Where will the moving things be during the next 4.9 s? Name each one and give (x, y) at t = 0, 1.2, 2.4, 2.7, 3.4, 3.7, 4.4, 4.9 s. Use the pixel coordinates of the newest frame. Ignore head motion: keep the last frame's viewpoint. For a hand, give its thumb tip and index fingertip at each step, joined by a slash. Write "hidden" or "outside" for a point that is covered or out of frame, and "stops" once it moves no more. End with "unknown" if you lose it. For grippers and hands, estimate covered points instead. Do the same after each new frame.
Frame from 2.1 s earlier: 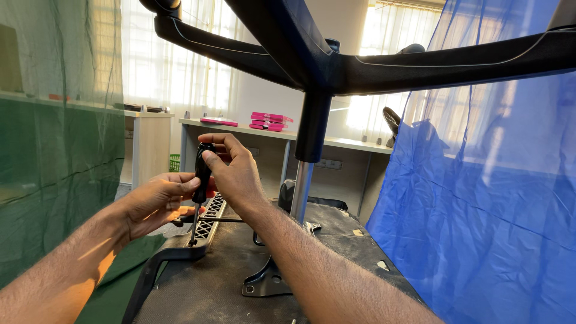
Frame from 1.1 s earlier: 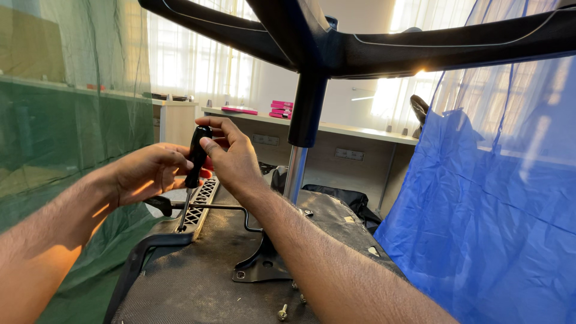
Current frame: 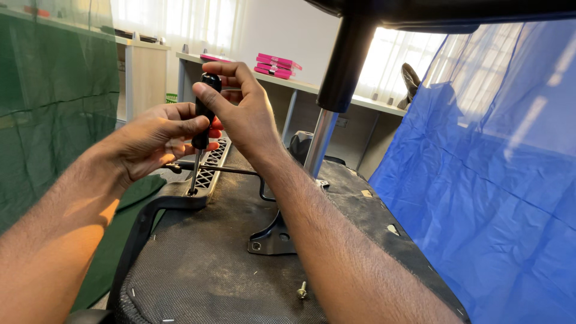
black-handled screwdriver: (203, 126) (218, 129) (208, 132) (207, 131) (207, 132) (211, 128) (213, 134) (212, 133)
left hand: (205, 120)/(212, 122) (214, 122)/(229, 129) (211, 133)/(222, 129) (203, 121)/(221, 129) (204, 125)/(222, 128) (214, 131)/(222, 127) (209, 132)/(219, 130) (207, 123)/(224, 127)
right hand: (200, 89)/(207, 71) (224, 109)/(229, 75) (197, 109)/(218, 83) (214, 106)/(218, 81) (212, 107)/(218, 82) (207, 108)/(223, 79) (210, 110)/(226, 80) (220, 108)/(226, 80)

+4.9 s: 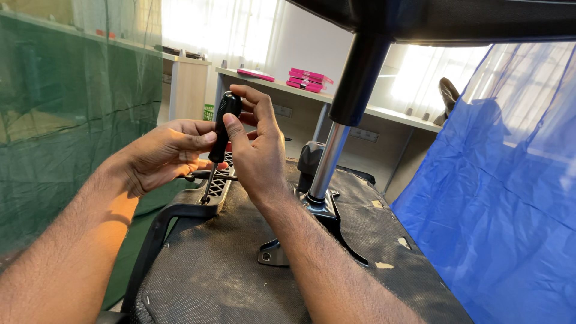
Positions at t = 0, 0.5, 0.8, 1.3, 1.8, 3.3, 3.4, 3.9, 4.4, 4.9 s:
black-handled screwdriver: (220, 140) (218, 142) (218, 141) (220, 136) (229, 120) (217, 142) (217, 141) (222, 141) stops
left hand: (216, 130)/(234, 134) (215, 135)/(232, 134) (217, 138)/(232, 139) (214, 128)/(232, 129) (225, 145)/(234, 133) (211, 133)/(233, 132) (214, 131)/(235, 134) (221, 142)/(238, 140) (226, 145)/(232, 141) (218, 136)/(233, 139)
right hand: (228, 116)/(235, 89) (218, 119)/(229, 92) (217, 115)/(228, 88) (222, 117)/(233, 88) (217, 121)/(239, 90) (219, 120)/(226, 88) (222, 117)/(225, 85) (213, 120)/(227, 91) (210, 121)/(229, 89) (223, 117)/(237, 82)

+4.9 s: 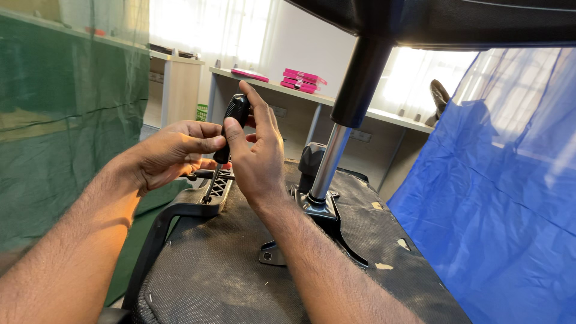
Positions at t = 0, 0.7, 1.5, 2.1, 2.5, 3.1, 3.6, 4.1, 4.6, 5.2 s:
left hand: (223, 137)/(236, 140) (221, 142)/(234, 142) (223, 143)/(234, 146) (214, 132)/(233, 140) (221, 144)/(230, 139) (220, 136)/(230, 141) (222, 143)/(231, 139) (224, 149)/(226, 141) (225, 153)/(233, 141) (217, 148)/(232, 139)
right hand: (229, 118)/(243, 83) (231, 126)/(247, 91) (231, 123)/(238, 96) (224, 122)/(233, 95) (213, 123)/(234, 92) (230, 123)/(237, 92) (226, 128)/(245, 90) (218, 126)/(241, 95) (218, 123)/(235, 96) (207, 119)/(227, 99)

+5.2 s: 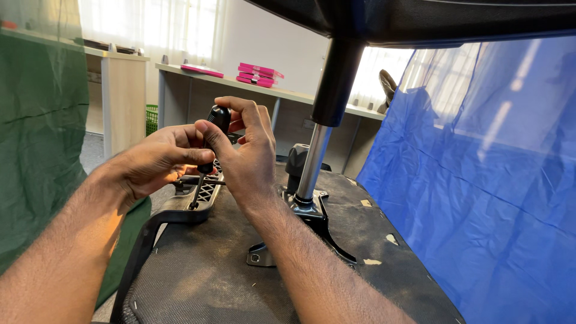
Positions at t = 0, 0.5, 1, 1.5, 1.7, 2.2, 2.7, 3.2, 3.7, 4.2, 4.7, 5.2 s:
left hand: (210, 153)/(221, 142) (201, 141)/(217, 142) (198, 140)/(218, 137) (213, 158)/(214, 143) (213, 161)/(219, 142) (206, 151)/(218, 143) (209, 156)/(216, 148) (209, 150)/(219, 146) (219, 154)/(230, 144) (218, 154)/(222, 142) (203, 140)/(224, 139) (216, 160)/(219, 142)
right hand: (200, 125)/(218, 102) (210, 121)/(217, 101) (208, 129)/(218, 100) (207, 135)/(228, 102) (210, 133)/(226, 104) (223, 129)/(223, 97) (200, 126)/(215, 103) (210, 124)/(225, 103) (210, 126)/(223, 100) (215, 129)/(228, 95) (223, 130)/(228, 97) (210, 132)/(226, 98)

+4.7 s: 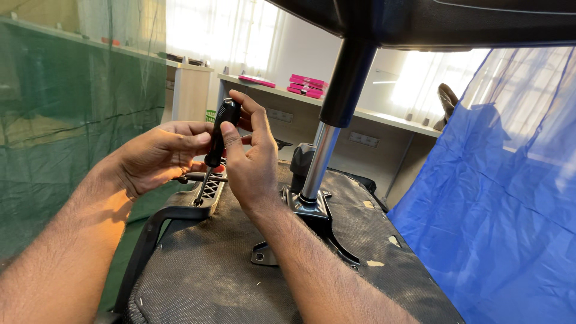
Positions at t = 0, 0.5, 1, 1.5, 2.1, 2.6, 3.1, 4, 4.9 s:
left hand: (207, 133)/(231, 135) (220, 153)/(228, 138) (218, 139)/(233, 138) (222, 149)/(232, 146) (219, 150)/(226, 142) (216, 138)/(234, 141) (220, 156)/(226, 141) (222, 161)/(230, 144) (220, 161)/(229, 150)
right hand: (226, 125)/(234, 95) (213, 126)/(231, 95) (225, 123)/(235, 97) (213, 128)/(227, 94) (203, 127)/(231, 99) (225, 126)/(240, 98) (207, 134)/(232, 99) (214, 128)/(239, 101) (201, 124)/(223, 99)

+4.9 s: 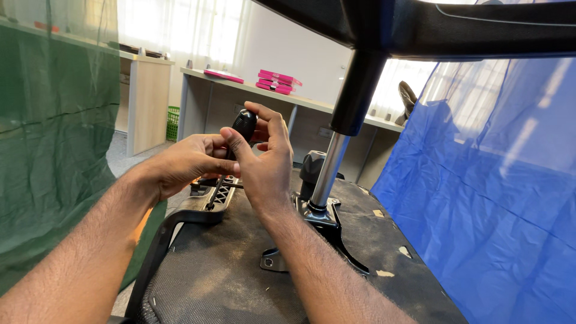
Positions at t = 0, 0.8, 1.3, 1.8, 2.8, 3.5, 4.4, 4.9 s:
black-handled screwdriver: (232, 153) (236, 150) (240, 152) (240, 156) (244, 154) (233, 153) (237, 151) (242, 154)
left hand: (240, 168)/(244, 156) (239, 159)/(237, 158) (236, 146)/(252, 146) (242, 165)/(242, 151) (239, 150)/(251, 141) (231, 152)/(246, 145) (236, 147)/(253, 142) (242, 158)/(244, 148)
right hand: (226, 131)/(247, 106) (233, 131)/(256, 106) (246, 135)/(260, 97) (239, 134)/(261, 104) (249, 130)/(267, 107) (239, 128)/(253, 106) (242, 128)/(253, 102) (239, 134)/(263, 107)

